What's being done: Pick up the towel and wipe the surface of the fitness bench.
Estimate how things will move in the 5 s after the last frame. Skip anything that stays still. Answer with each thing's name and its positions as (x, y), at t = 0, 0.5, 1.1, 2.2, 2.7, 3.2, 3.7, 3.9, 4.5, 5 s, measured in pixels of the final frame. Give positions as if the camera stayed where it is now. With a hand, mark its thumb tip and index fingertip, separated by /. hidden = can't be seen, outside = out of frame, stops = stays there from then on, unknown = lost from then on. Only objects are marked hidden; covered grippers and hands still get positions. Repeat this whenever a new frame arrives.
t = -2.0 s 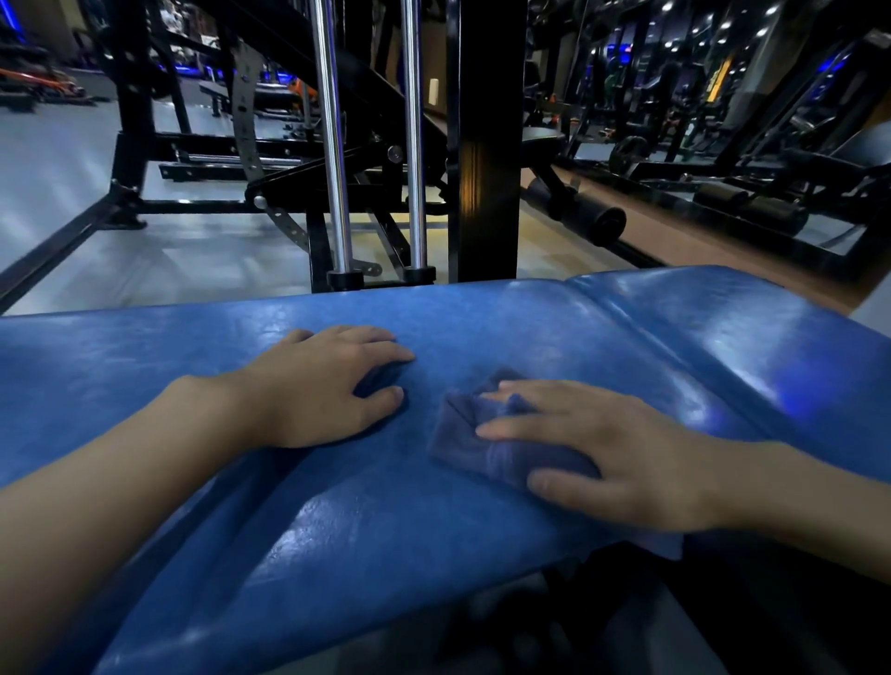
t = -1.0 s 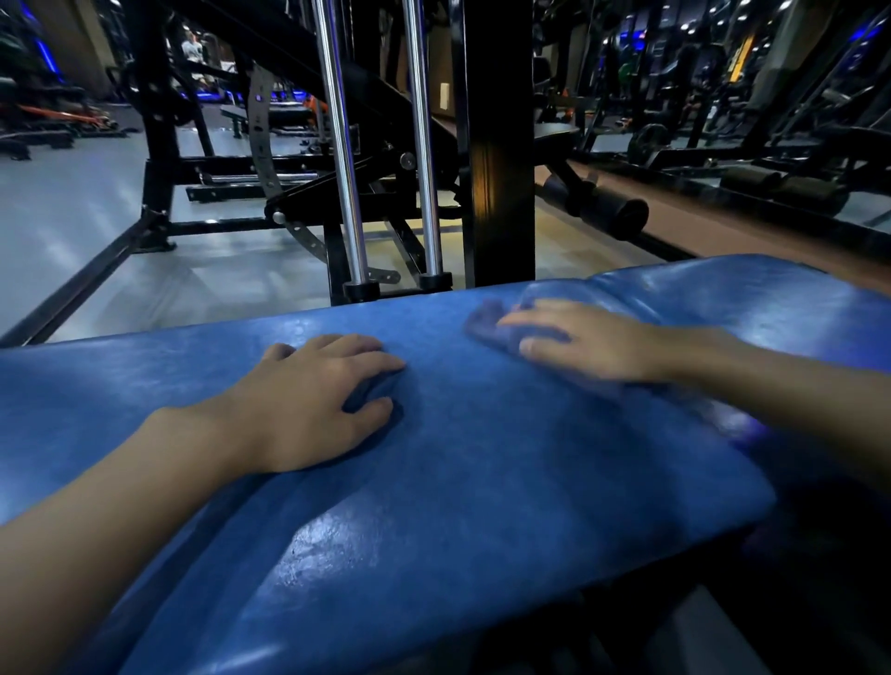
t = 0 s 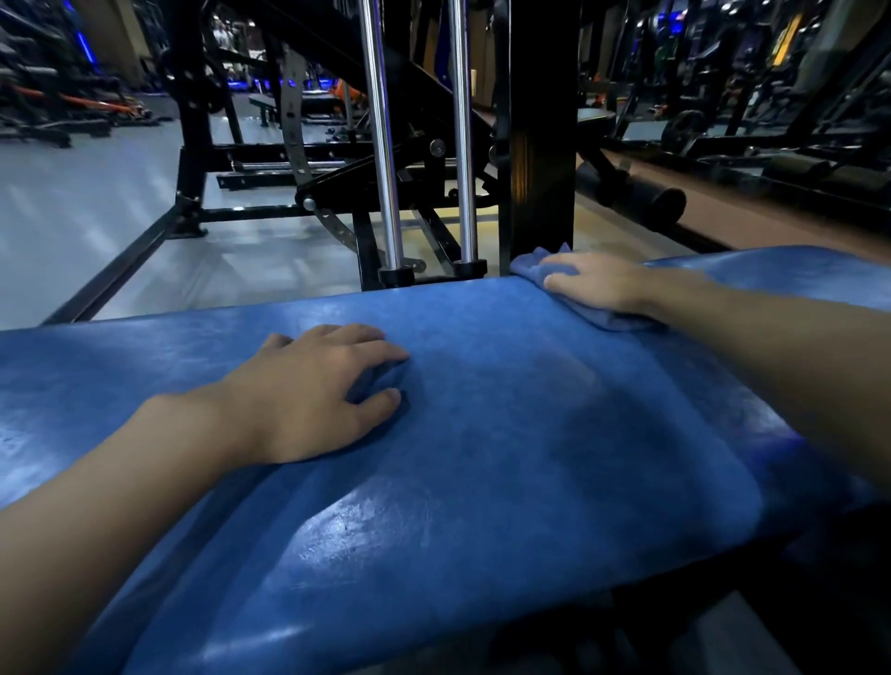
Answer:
dark blue folded towel: (574, 291) (465, 478) (580, 485) (547, 449) (387, 304) (492, 429) (357, 325) (489, 460) (303, 302) (443, 481)
left hand: (402, 390)/(414, 346) (370, 371)/(393, 340) (601, 518)/(657, 455) (556, 472)/(589, 407) (414, 306)/(416, 284) (505, 453)/(542, 400) (383, 326)/(390, 300) (515, 506)/(549, 432) (327, 302)/(327, 282) (457, 507)/(502, 444)
right hand: (548, 280)/(534, 282) (468, 523)/(410, 454) (640, 366)/(612, 378) (627, 347)/(601, 369) (591, 375)/(571, 376) (583, 365)/(559, 370) (571, 377)/(556, 381) (576, 371)/(560, 375) (543, 396)/(515, 370) (532, 378)/(511, 366)

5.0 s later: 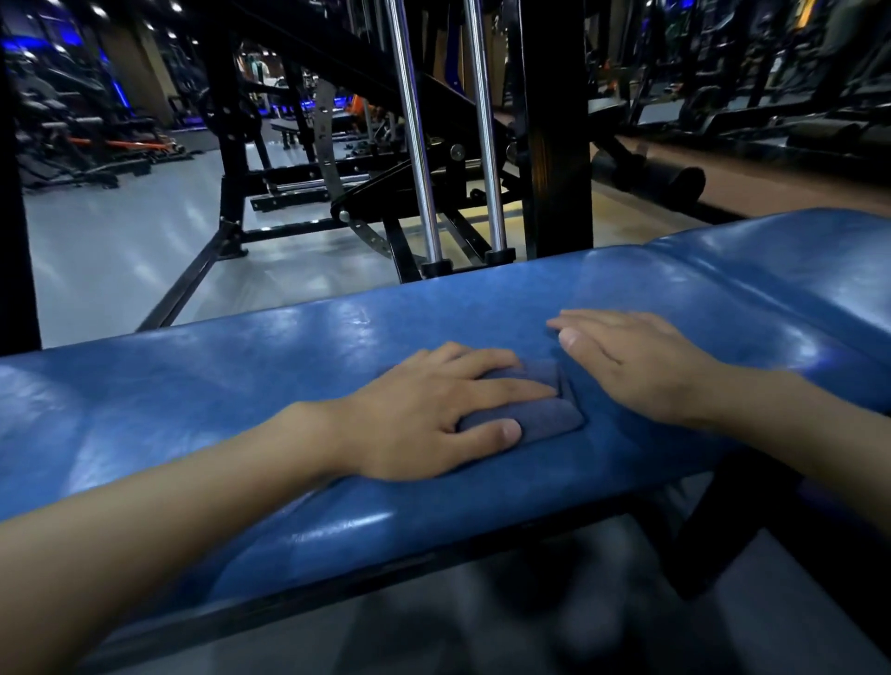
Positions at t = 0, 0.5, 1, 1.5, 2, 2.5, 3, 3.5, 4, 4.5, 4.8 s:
dark blue folded towel: (501, 406) (373, 302) (486, 424) (331, 300) (447, 413) (331, 317) (411, 389) (336, 340) (368, 376) (310, 358) (364, 444)
left hand: (515, 420)/(545, 379) (396, 301)/(400, 279) (491, 438)/(529, 398) (352, 298)/(360, 280) (453, 427)/(490, 382) (355, 320)/(362, 294) (414, 402)/(448, 364) (356, 341)/(375, 310) (379, 388)/(412, 348) (330, 380)/(362, 331) (367, 464)/(419, 410)
right hand: (565, 328)/(546, 326) (558, 345)/(537, 333) (560, 330)/(543, 339) (525, 368)/(509, 336) (517, 344)/(507, 326) (497, 387)/(480, 353) (481, 376)/(475, 345) (483, 374)/(474, 349) (466, 373)/(457, 345) (463, 382)/(457, 352) (449, 378)/(448, 354)

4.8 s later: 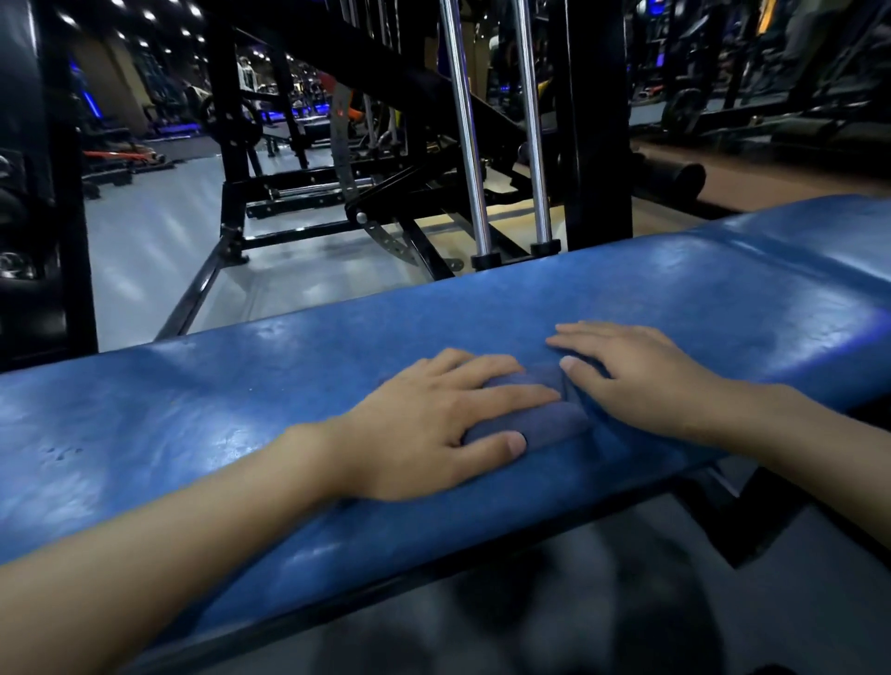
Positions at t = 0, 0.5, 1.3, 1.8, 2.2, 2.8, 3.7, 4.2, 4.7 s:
dark blue folded towel: (504, 415) (349, 308) (336, 305) (462, 431) (307, 313) (420, 411) (373, 423) (284, 346) (332, 383)
left hand: (518, 431)/(548, 382) (376, 314)/(373, 284) (355, 302)/(353, 281) (471, 451)/(505, 393) (323, 313)/(326, 285) (425, 425)/(458, 376) (378, 435)/(416, 382) (306, 348)/(321, 315) (344, 393)/(371, 349)
right hand: (558, 354)/(542, 335) (559, 360)/(537, 336) (541, 364)/(522, 334) (531, 359)/(516, 335) (516, 369)/(495, 343) (503, 366)/(481, 335) (465, 396)/(459, 356) (470, 392)/(458, 354) (433, 397)/(429, 357)

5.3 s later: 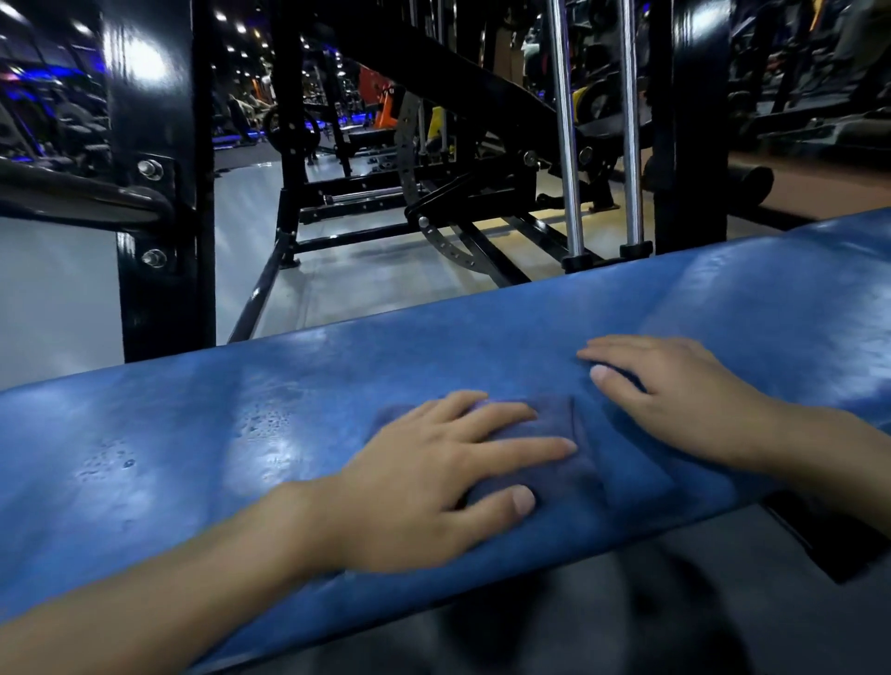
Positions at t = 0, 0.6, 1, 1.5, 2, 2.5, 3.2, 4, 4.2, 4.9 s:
dark blue folded towel: (501, 457) (358, 326) (515, 459) (327, 331) (440, 425) (330, 359) (279, 336) (279, 350) (276, 345) (248, 358)
left hand: (521, 484)/(556, 432) (379, 326)/(381, 300) (529, 482)/(568, 434) (344, 329)/(354, 308) (445, 432)/(477, 395) (346, 358)/(364, 328) (294, 332)/(303, 307) (288, 348)/(311, 320) (296, 348)/(307, 321) (256, 363)/(283, 332)
right hand: (591, 365)/(570, 351) (556, 386)/(537, 359) (570, 354)/(547, 343) (546, 383)/(528, 357) (533, 375)/(514, 352) (503, 410)/(488, 372) (479, 409)/(472, 378) (449, 437)/(439, 394) (446, 435)/(439, 394) (410, 444)/(412, 399)

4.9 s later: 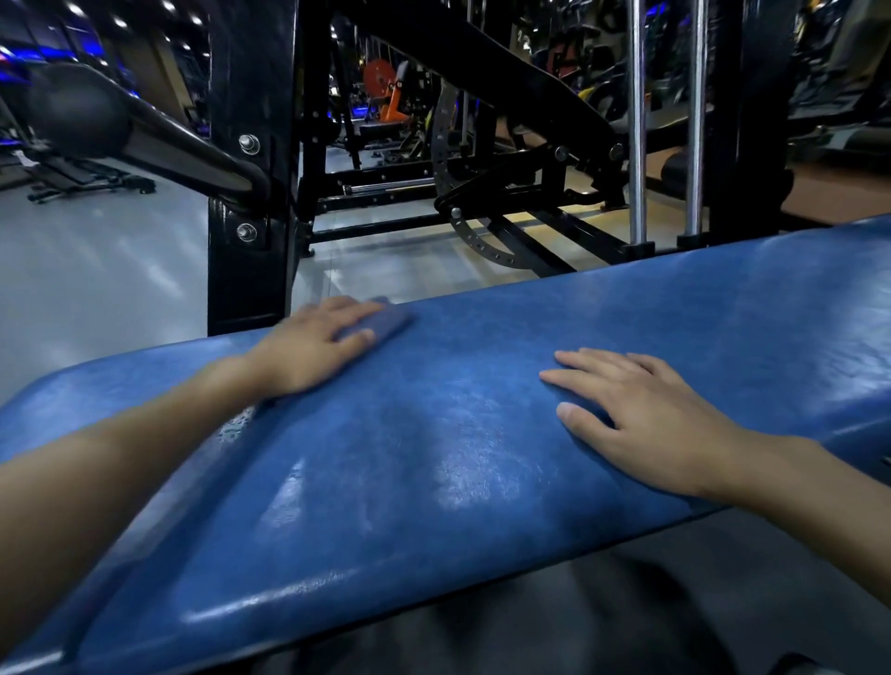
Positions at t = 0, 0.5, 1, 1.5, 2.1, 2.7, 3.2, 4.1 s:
dark blue folded towel: (359, 328) (480, 480) (327, 321) (447, 463) (294, 348) (303, 371) (313, 436) (259, 413)
left hand: (375, 332)/(386, 306) (503, 513)/(546, 460) (339, 320)/(350, 295) (454, 485)/(496, 427) (312, 352)/(327, 318) (317, 374)/(339, 338) (332, 456)/(375, 399) (275, 428)/(314, 377)
right hand: (567, 402)/(538, 367) (580, 380)/(551, 362) (517, 414)/(497, 375) (536, 392)/(510, 374) (490, 412)/(469, 383) (452, 430)/(436, 393) (450, 422)/(441, 389) (415, 422)/(399, 389)

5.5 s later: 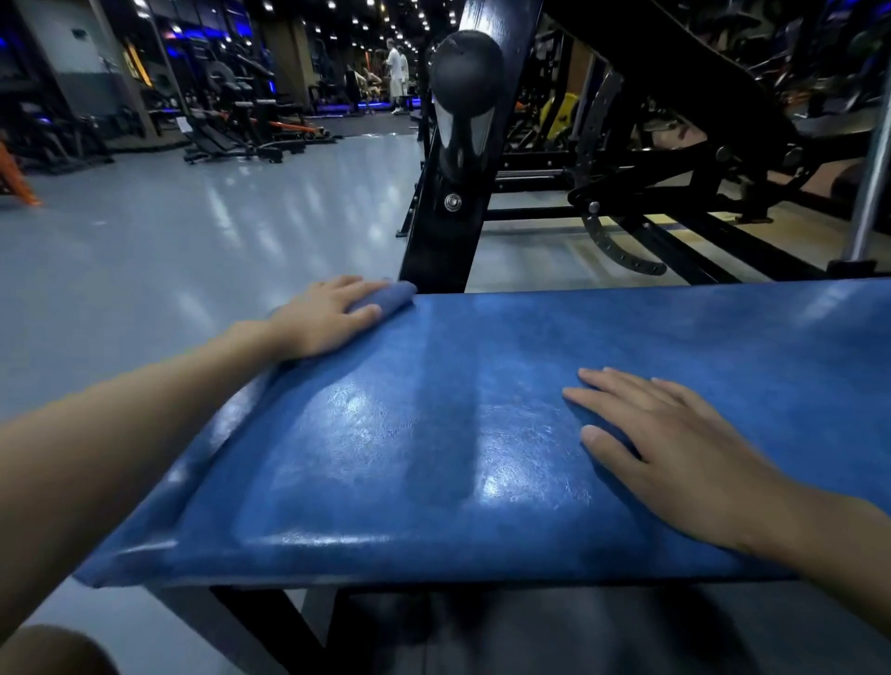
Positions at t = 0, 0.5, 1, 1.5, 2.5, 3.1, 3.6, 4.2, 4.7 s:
dark blue folded towel: (365, 303) (439, 451) (324, 308) (322, 406) (174, 553) (239, 529) (307, 568) (445, 537) (610, 531)
left hand: (381, 309)/(391, 283) (443, 483)/(488, 427) (337, 314)/(345, 285) (327, 417)/(362, 370) (218, 600)/(195, 442) (264, 607)/(244, 459) (303, 663)/(266, 439) (303, 578)/(316, 488) (415, 564)/(436, 477)
right hand: (600, 424)/(562, 379) (548, 401)/(519, 366) (519, 423)/(492, 382) (443, 421)/(426, 378) (473, 492)/(439, 420) (483, 483)/(456, 438) (335, 635)/(339, 498) (375, 567)/(424, 499) (540, 526)/(577, 489)

